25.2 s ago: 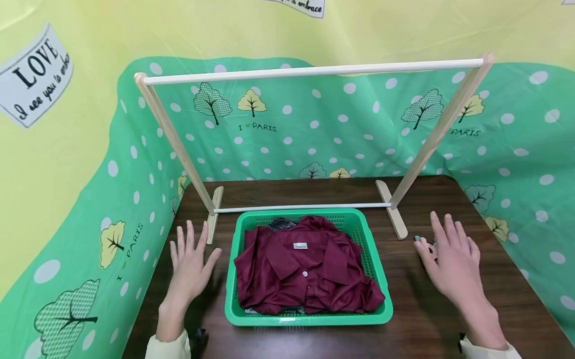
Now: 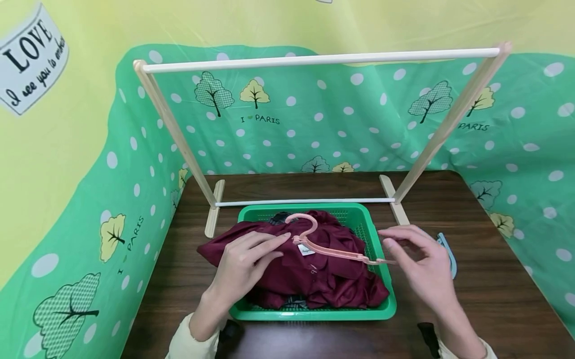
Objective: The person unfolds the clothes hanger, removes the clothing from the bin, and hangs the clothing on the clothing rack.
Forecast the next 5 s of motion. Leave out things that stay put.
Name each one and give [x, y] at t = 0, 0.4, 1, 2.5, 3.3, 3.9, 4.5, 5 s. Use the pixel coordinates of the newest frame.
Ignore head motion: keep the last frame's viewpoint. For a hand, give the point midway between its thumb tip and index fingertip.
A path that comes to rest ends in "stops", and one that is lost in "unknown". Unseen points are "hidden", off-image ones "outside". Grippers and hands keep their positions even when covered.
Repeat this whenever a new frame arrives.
pink folding hanger: [300, 239] [293, 234] [294, 235] [287, 232] [280, 228] [276, 231] stops
left hand: [295, 246] [289, 243] [289, 244] [282, 241] stops
right hand: [393, 238] [404, 230] [353, 249] [374, 262] [405, 245] [406, 250] [403, 250] [399, 252]

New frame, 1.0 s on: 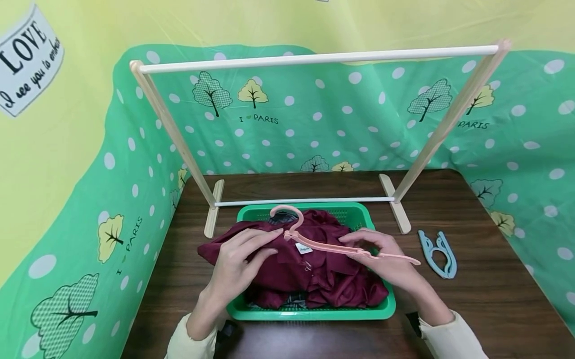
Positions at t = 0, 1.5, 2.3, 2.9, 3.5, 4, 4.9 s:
pink folding hanger: [292, 234] [285, 231] [278, 228] [274, 231] [275, 233] [277, 234] [284, 234]
left hand: [287, 244] [281, 241] [276, 238] [275, 237] [278, 237] [279, 238] [286, 236]
right hand: [352, 248] [373, 262] [403, 245] [404, 250] [402, 250] [398, 252] [392, 253]

